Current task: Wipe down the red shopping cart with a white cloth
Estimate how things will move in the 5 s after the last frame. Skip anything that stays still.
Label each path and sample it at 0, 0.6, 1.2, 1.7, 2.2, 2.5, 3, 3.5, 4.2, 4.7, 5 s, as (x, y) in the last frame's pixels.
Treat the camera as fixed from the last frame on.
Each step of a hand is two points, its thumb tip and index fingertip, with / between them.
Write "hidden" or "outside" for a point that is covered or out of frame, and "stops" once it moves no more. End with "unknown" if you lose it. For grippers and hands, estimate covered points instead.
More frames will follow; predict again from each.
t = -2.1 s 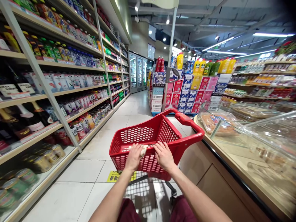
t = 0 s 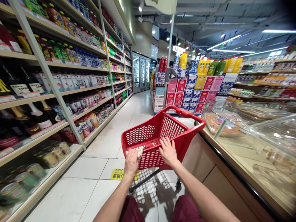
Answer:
red shopping cart: (158, 142) (162, 140) (156, 140) (158, 138) (158, 138) (157, 136) stops
white cloth: (136, 153) (157, 165) (153, 162) (154, 155) (177, 157) (160, 153) (162, 153) (173, 152) (161, 152) (171, 151) (160, 153)
left hand: (136, 157)/(139, 151) (152, 166)/(157, 162) (149, 160)/(153, 156) (151, 155)/(152, 147) (147, 160)/(151, 153) (146, 160)/(151, 152) stops
right hand: (160, 149)/(159, 141) (168, 151)/(172, 143) (171, 155)/(173, 146) (161, 161)/(159, 153) (173, 157)/(168, 149) (159, 158)/(155, 153) (165, 157)/(160, 150) (170, 155)/(166, 149) (160, 157)/(156, 152) (172, 154)/(168, 149) (161, 157)/(157, 152)

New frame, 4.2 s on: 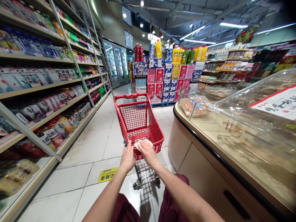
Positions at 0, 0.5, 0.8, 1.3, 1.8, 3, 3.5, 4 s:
white cloth: (143, 145) (153, 142) (142, 146) (145, 143) (145, 144) (151, 156) (153, 148) (159, 141)
left hand: (131, 158)/(136, 148) (128, 158)/(133, 147) (130, 159)/(134, 147) (130, 158)/(134, 148) (131, 150)/(127, 140) (137, 158)/(142, 146) stops
right hand: (143, 150)/(139, 146) (154, 144)/(150, 140) (143, 149)/(139, 146) (149, 147)/(146, 142) (148, 145)/(145, 141) (151, 158)/(145, 155) (158, 155)/(153, 149) (163, 151)/(160, 144)

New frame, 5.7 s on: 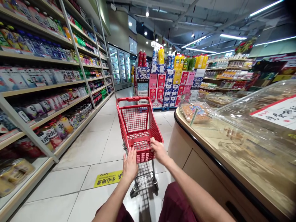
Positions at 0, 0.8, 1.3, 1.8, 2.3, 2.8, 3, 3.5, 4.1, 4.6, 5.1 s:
white cloth: (152, 144) (155, 145) (159, 143) (156, 144) (145, 148) (144, 147) (154, 146) (145, 148) (160, 142) (148, 147) (145, 146)
right hand: (155, 148)/(150, 146) (154, 149)/(150, 144) (157, 146)/(152, 143) (154, 148)/(149, 142) (150, 150)/(145, 144) (149, 150)/(144, 145) (153, 148)/(149, 142) (148, 151)/(144, 145) (156, 147)/(152, 141) (151, 151)/(147, 145) (149, 151)/(145, 146)

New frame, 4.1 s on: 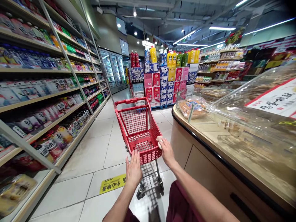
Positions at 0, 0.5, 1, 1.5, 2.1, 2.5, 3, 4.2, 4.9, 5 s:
white cloth: (160, 142) (148, 148) (145, 148) (159, 143) (145, 150) (145, 150) (151, 147) (156, 147) (148, 150) (157, 146)
left hand: (137, 168)/(139, 152) (135, 168)/(137, 153) (136, 169)/(138, 153) (136, 169)/(137, 153) (137, 168)/(139, 153) (136, 167)/(138, 152) (135, 166)/(137, 151) (139, 167)/(141, 152) (139, 162)/(141, 149) (138, 163)/(140, 149)
right hand: (155, 148)/(152, 142) (151, 152)/(147, 146) (149, 153)/(145, 148) (156, 148)/(152, 142) (149, 153)/(144, 148) (149, 153)/(144, 148) (152, 151)/(148, 145) (157, 152)/(152, 145) (153, 154)/(148, 149) (157, 151)/(153, 145)

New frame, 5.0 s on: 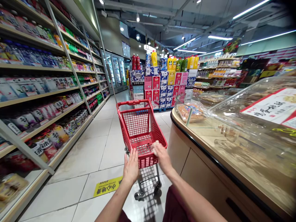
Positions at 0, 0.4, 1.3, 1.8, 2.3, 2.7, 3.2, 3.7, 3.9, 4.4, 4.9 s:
red shopping cart: (142, 135) (142, 135) (140, 139) (132, 143) (123, 149) (122, 155) (124, 167) (127, 167) (126, 169) (127, 165) (127, 160)
white cloth: (155, 148) (157, 147) (164, 144) (163, 152) (161, 142) (152, 144) (142, 152) (100, 158) (129, 157) (159, 149) (158, 148)
left hand: (136, 164)/(138, 151) (136, 164)/(138, 151) (144, 160)/(144, 159) (139, 158)/(142, 146) (124, 160)/(124, 145) (122, 168)/(121, 151) (102, 180)/(104, 159) (84, 186)/(92, 166) (83, 187)/(92, 165) (115, 177)/(117, 158) (135, 170)/(137, 154)
right hand: (156, 153)/(152, 147) (157, 153)/(153, 146) (164, 148)/(160, 142) (168, 159)/(161, 150) (158, 146)/(153, 141) (150, 148)/(144, 143) (143, 156)/(137, 150) (106, 167)/(99, 157) (122, 162)/(115, 153) (155, 156)/(150, 147) (164, 153)/(158, 145)

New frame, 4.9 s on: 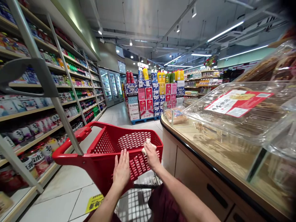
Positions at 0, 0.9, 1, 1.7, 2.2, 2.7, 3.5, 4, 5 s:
white cloth: (147, 147) (146, 149) (146, 149) (135, 164) (124, 162) (114, 178) (94, 172) (123, 163) (156, 158)
left hand: (125, 166)/(127, 152) (124, 183)/(127, 167) (124, 182)/(127, 167) (116, 183)/(119, 169) (106, 190)/(109, 172) (93, 198)/(95, 178) (83, 186)/(80, 170) (107, 174)/(108, 158) (140, 167)/(144, 154)

